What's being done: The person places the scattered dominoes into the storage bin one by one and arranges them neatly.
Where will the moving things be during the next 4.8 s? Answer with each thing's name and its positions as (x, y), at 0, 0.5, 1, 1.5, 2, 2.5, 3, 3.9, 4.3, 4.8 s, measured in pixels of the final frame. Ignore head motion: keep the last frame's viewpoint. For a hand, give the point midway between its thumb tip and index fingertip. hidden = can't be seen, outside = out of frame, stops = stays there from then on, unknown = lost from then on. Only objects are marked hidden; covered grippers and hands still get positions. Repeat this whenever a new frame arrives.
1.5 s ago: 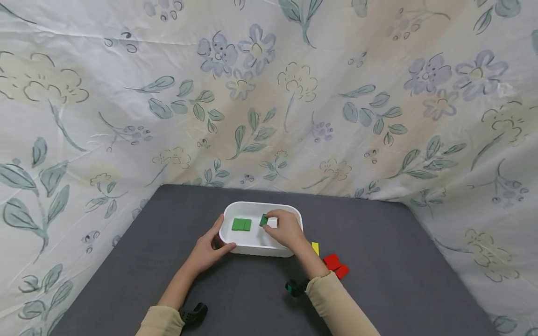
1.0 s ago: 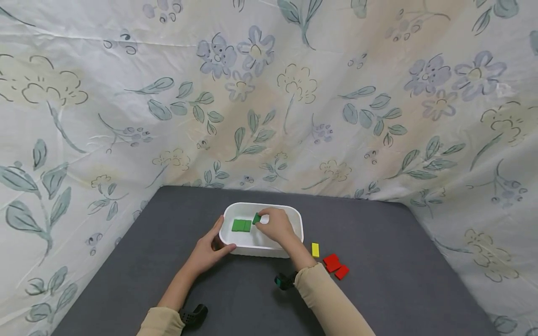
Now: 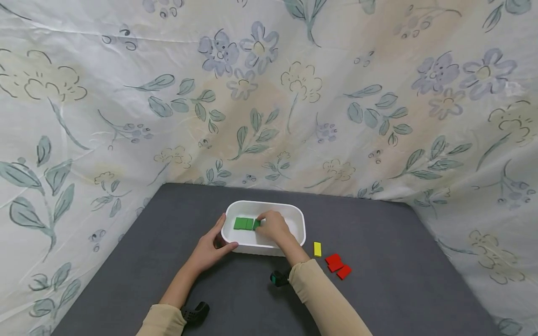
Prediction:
right hand: (259, 226) (258, 226) (256, 229) (254, 223) (274, 208) (321, 214) (332, 234) (321, 244) (317, 246) (316, 248)

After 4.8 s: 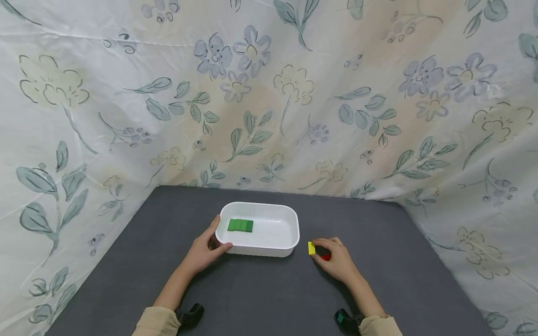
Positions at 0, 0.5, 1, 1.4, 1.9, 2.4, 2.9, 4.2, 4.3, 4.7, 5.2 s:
yellow domino: (312, 248) (312, 246) (318, 237) (323, 229) (316, 224) (301, 220) (287, 219) (262, 220) stops
right hand: (314, 250) (314, 248) (321, 240) (326, 233) (319, 226) (303, 223) (289, 222) (264, 223) stops

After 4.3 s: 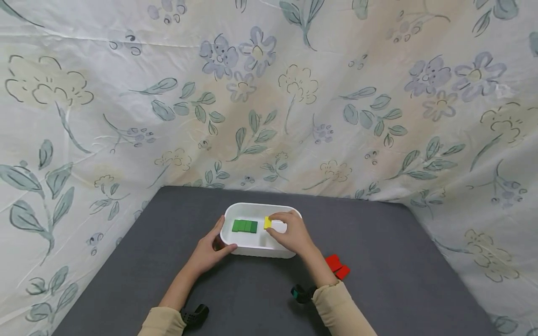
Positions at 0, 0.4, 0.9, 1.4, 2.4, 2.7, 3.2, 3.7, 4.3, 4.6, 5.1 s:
yellow domino: (267, 222) (266, 222) (266, 219) (263, 228) (257, 228) stops
right hand: (269, 225) (268, 225) (268, 221) (265, 231) (260, 230) (259, 229) (259, 228) (265, 216) (303, 215) (324, 216) (340, 236)

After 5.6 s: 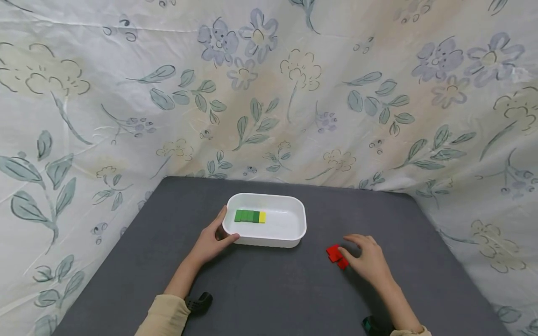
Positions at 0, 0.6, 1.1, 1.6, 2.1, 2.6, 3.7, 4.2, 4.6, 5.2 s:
red domino: (333, 250) (333, 250) (333, 250) (334, 249) (336, 243) (337, 224) (298, 217) (283, 212) (278, 212) (269, 214)
right hand: (344, 245) (335, 254) (335, 254) (337, 253) (339, 246) (341, 228) (302, 219) (286, 214) (280, 215) (271, 216)

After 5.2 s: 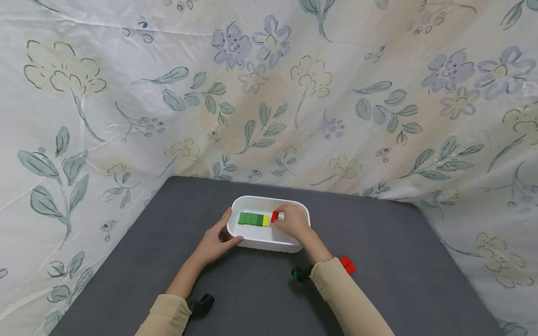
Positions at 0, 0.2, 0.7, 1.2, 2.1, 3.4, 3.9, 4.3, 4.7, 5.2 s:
right hand: (277, 218) (275, 220) (274, 221) (273, 221) (275, 214) (344, 245) (352, 250) (349, 258) (340, 262) (342, 262)

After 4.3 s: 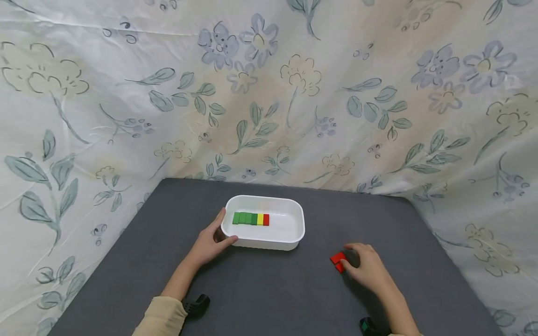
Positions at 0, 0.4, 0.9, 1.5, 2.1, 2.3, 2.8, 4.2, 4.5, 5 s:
red domino: (337, 258) (336, 258) (337, 257) (337, 254) (339, 245) (341, 241) (329, 233) (281, 210) (278, 209) (269, 212)
right hand: (345, 255) (337, 260) (338, 259) (339, 256) (340, 247) (342, 242) (331, 234) (282, 212) (277, 212) (269, 215)

